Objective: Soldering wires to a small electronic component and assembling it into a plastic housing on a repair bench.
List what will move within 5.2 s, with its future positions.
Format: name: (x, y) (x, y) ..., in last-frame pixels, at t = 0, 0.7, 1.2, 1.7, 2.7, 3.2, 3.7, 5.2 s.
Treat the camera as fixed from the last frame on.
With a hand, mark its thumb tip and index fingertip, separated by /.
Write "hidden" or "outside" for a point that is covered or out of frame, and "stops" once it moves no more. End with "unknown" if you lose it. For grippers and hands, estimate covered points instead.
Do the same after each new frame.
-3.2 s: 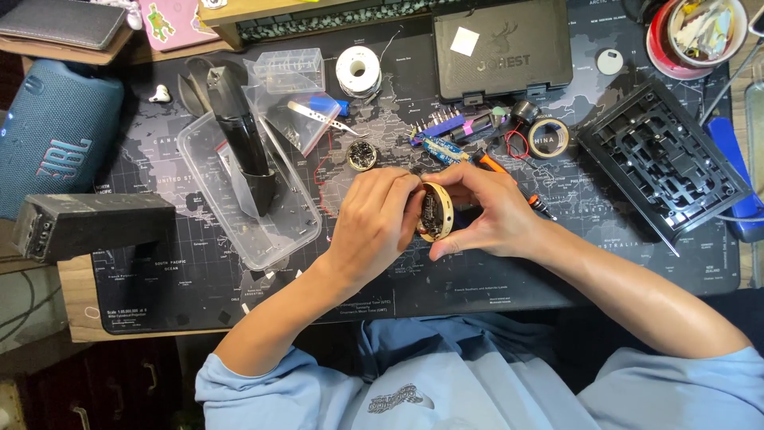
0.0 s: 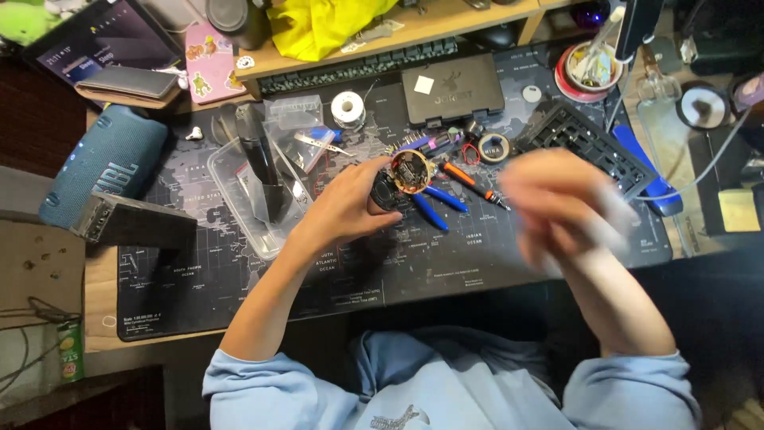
small cylindrical speaker with wired gold cap: (399, 182) (400, 180) (408, 172) (412, 173) (407, 177) (402, 175) (393, 197) (393, 208)
left hand: (397, 219)/(390, 159) (409, 211)/(394, 149) (417, 203)/(390, 158) (412, 197)/(398, 155) (408, 199)/(404, 172) (409, 192)/(392, 158) (406, 229)/(373, 201) (408, 247)/(372, 221)
right hand: (528, 231)/(523, 209) (462, 128)/(456, 160) (420, 181)/(409, 121) (422, 184)/(410, 130) (426, 190)/(400, 145) (422, 189)/(401, 139) (418, 219)/(400, 167) (418, 227)/(397, 176)

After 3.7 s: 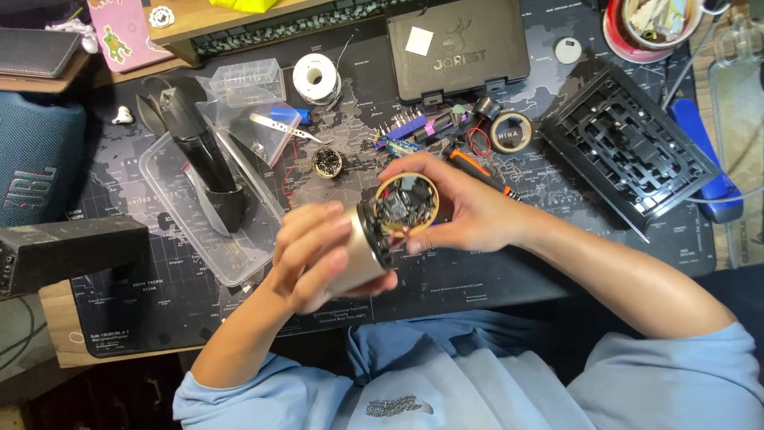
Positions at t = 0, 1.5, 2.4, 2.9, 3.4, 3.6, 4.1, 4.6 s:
small cylindrical speaker with wired gold cap: (376, 231) (376, 247) (385, 199) (391, 190) (387, 207) (390, 213) (394, 219) (386, 198)
left hand: (394, 275)/(345, 257) (395, 303)/(346, 287) (405, 241)/(350, 201) (393, 204)/(377, 159) (377, 206)/(379, 180) (380, 193)/(376, 188) (377, 192)/(373, 188) (352, 176)/(351, 176)
right hand: (410, 250)/(386, 178) (410, 264)/(381, 193) (411, 217)/(397, 131) (405, 206)/(391, 138) (400, 237)/(380, 166) (396, 251)/(371, 177) (396, 253)/(373, 182) (400, 227)/(391, 160)

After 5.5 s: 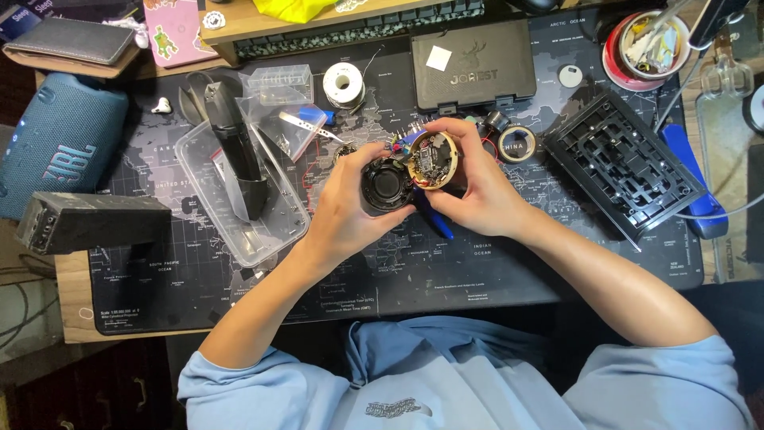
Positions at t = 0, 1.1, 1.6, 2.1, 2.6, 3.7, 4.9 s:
small cylindrical speaker with wired gold cap: (406, 177) (412, 179) (411, 177) (412, 182) (416, 182) (413, 181) (493, 194)
left hand: (411, 204)/(383, 144) (416, 211)/(394, 195) (413, 207)/(404, 179) (405, 197)/(415, 191) (404, 193)/(414, 197) (404, 190)/(415, 198) (415, 202)/(405, 161)
right hand: (431, 190)/(432, 126) (428, 199)/(431, 114) (427, 196)/(423, 118) (421, 208)/(411, 148) (423, 211)/(413, 150) (424, 201)/(418, 153) (525, 90)/(510, 79)

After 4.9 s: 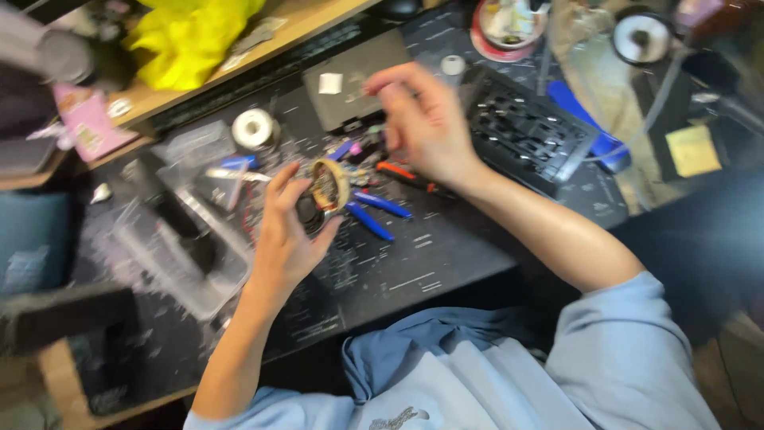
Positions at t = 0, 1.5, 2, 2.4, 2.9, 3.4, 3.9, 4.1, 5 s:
small cylindrical speaker with wired gold cap: (320, 199) (77, 377) (86, 373) stops
black rectangular speaker: (62, 315) (62, 315) (58, 317) (2, 342) (61, 275) outside (139, 245) (214, 208) (255, 214)
clear plastic tub holding a black trimmer: (185, 248) (185, 248) (185, 248) (185, 248) (212, 275) (150, 293) (98, 277) stops
blue-handled cutters: (372, 213) (372, 213) (372, 213) (372, 213) (372, 213) (372, 213) (372, 213) (380, 206) (418, 172)
left hand: (338, 216)/(308, 184) (100, 363)/(8, 407) (53, 325)/outside outside outside outside (89, 270)/(43, 243) (199, 215)/(145, 187) (237, 216)/(207, 182)

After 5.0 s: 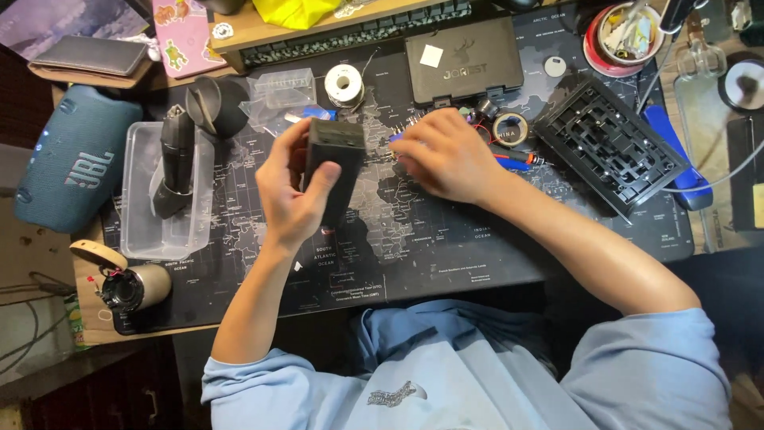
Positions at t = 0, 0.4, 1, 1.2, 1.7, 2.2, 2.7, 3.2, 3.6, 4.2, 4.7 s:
black rectangular speaker: (333, 167) (291, 175) (269, 160) (271, 160) (269, 161) (272, 161) (308, 157) (354, 160) (374, 183) (378, 182) (380, 176)
small round tin of screws: (351, 153) (351, 153) (351, 153) (351, 153) (351, 153) (353, 149) (373, 104) stops
left hand: (336, 162)/(315, 122) (270, 136)/(318, 117) (239, 132)/(286, 105) (239, 131)/(286, 104) (237, 130)/(282, 112) (237, 130)/(283, 110) (292, 150)/(281, 115) (365, 178)/(340, 141) (386, 204)/(370, 163) (383, 199)/(371, 154) (383, 194)/(368, 152)
right hand: (399, 154)/(398, 149) (415, 155)/(411, 149) (400, 158)/(406, 156) (398, 159)/(403, 158) (355, 136)/(352, 135) (348, 165)/(349, 131) (373, 121)/(365, 86) (389, 151)/(380, 135) (390, 201)/(384, 162) (405, 174)/(397, 154) (395, 190)/(392, 140)

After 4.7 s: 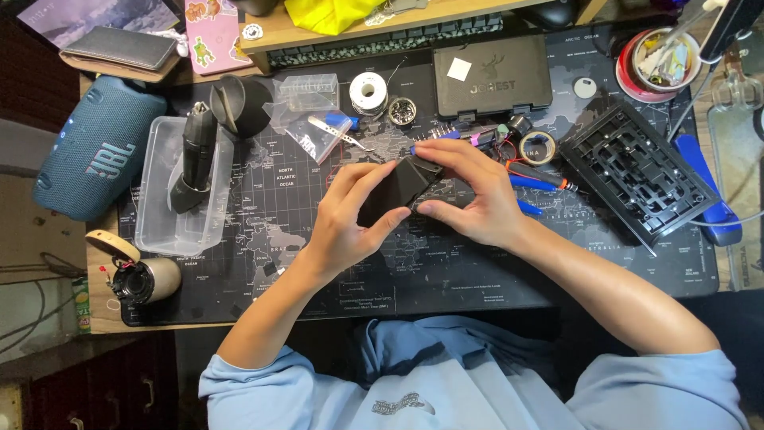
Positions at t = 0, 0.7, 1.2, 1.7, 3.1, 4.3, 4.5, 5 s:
black rectangular speaker: (401, 188) (400, 175) (397, 184) (395, 183) (410, 172) (406, 171) (409, 186) (410, 208)
left hand: (404, 206)/(392, 163) (400, 199)/(389, 158) (333, 147)/(370, 138) (327, 145)/(372, 141) (393, 205)/(385, 144) (389, 177)/(372, 144) (395, 193)/(385, 157) (417, 230)/(415, 196)
right hand: (417, 203)/(418, 152) (427, 172)/(435, 141) (431, 169)/(442, 148) (429, 168)/(431, 135) (439, 181)/(438, 117) (429, 198)/(451, 115) (422, 207)/(428, 139) (422, 221)/(418, 169)

